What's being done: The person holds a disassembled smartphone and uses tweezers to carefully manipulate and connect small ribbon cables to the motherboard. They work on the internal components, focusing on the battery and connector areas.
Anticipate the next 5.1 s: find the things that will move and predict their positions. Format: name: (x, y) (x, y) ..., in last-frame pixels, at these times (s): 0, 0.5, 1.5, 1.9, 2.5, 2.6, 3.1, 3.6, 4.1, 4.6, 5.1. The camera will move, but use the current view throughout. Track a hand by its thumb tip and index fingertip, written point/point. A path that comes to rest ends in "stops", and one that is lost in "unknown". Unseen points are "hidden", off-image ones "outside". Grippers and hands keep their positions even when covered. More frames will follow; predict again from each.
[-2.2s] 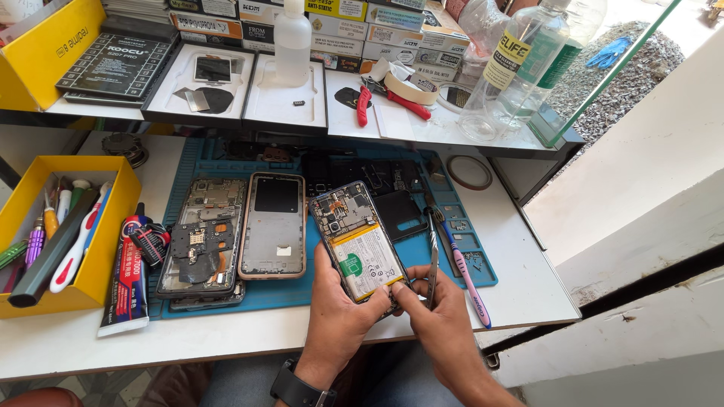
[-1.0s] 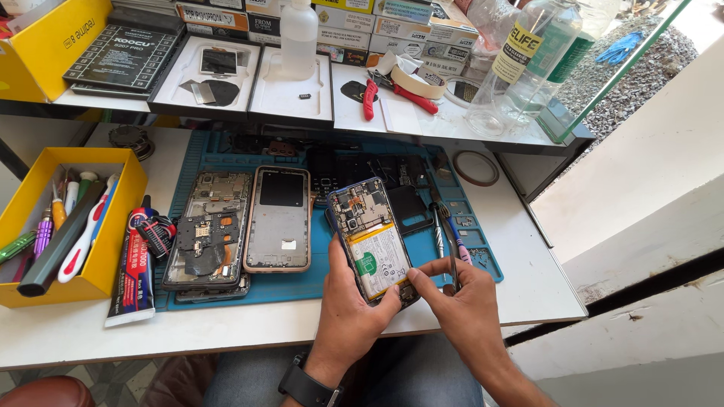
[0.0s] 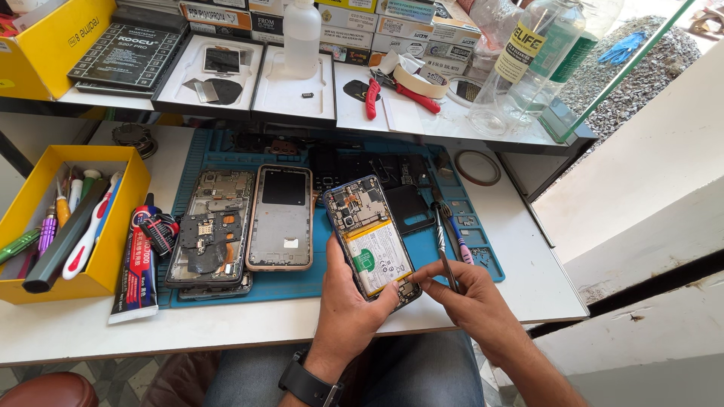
opened smartphone with white battery: (371, 242) (373, 242) (371, 244) (373, 247) (375, 245) (375, 246) (380, 247) (395, 258) (392, 257) (377, 248) (372, 244)
metal tweezers: (448, 272) (445, 278) (453, 274) (457, 273) (458, 277) (460, 277) (465, 274) (471, 266) (464, 264) (458, 278) (459, 280)
left hand: (395, 282)/(360, 226) (395, 283)/(359, 224) (395, 284)/(364, 228) (395, 283)/(367, 231) (396, 284)/(368, 231) (396, 282)/(369, 233) (399, 288)/(374, 232) (408, 300)/(389, 234) (405, 297)/(386, 231) (394, 286)/(366, 226) (393, 282)/(369, 235)
right hand: (422, 283)/(416, 284) (417, 290)/(409, 281) (418, 288)/(411, 274) (418, 286)/(412, 273) (420, 276)/(415, 270) (421, 278)/(415, 269) (428, 271)/(422, 276) (431, 268)/(425, 271) (425, 275)/(426, 282) (419, 286)/(419, 294) (420, 287)/(416, 292)

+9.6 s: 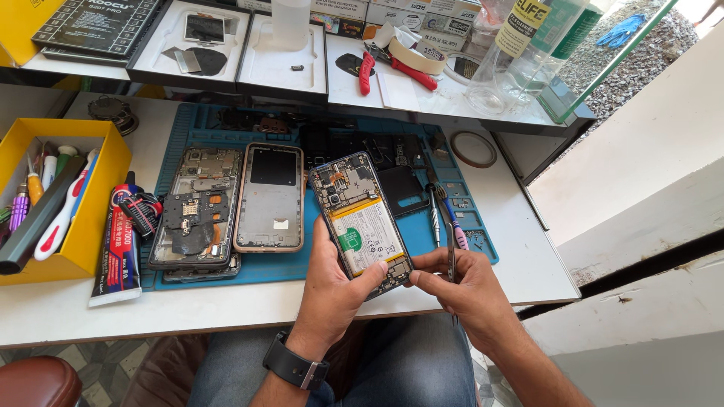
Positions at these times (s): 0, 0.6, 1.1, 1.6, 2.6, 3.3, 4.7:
opened smartphone with white battery: (361, 224) (361, 224) (365, 223) (364, 224) (368, 229) (373, 248) (382, 258)
metal tweezers: (451, 267) (451, 270) (449, 270) (453, 271) (448, 255) (440, 266) (437, 227)
left hand: (384, 262)/(357, 218) (385, 262)/(358, 219) (386, 263)/(357, 211) (387, 263)/(358, 211) (390, 269)/(359, 205) (385, 267)/(369, 219) (383, 255)/(381, 237)
right hand: (415, 279)/(413, 270) (415, 279)/(416, 268) (416, 276)/(416, 266) (423, 269)/(417, 268) (416, 266)/(415, 278) (404, 278)/(405, 282) (402, 230)/(402, 229)

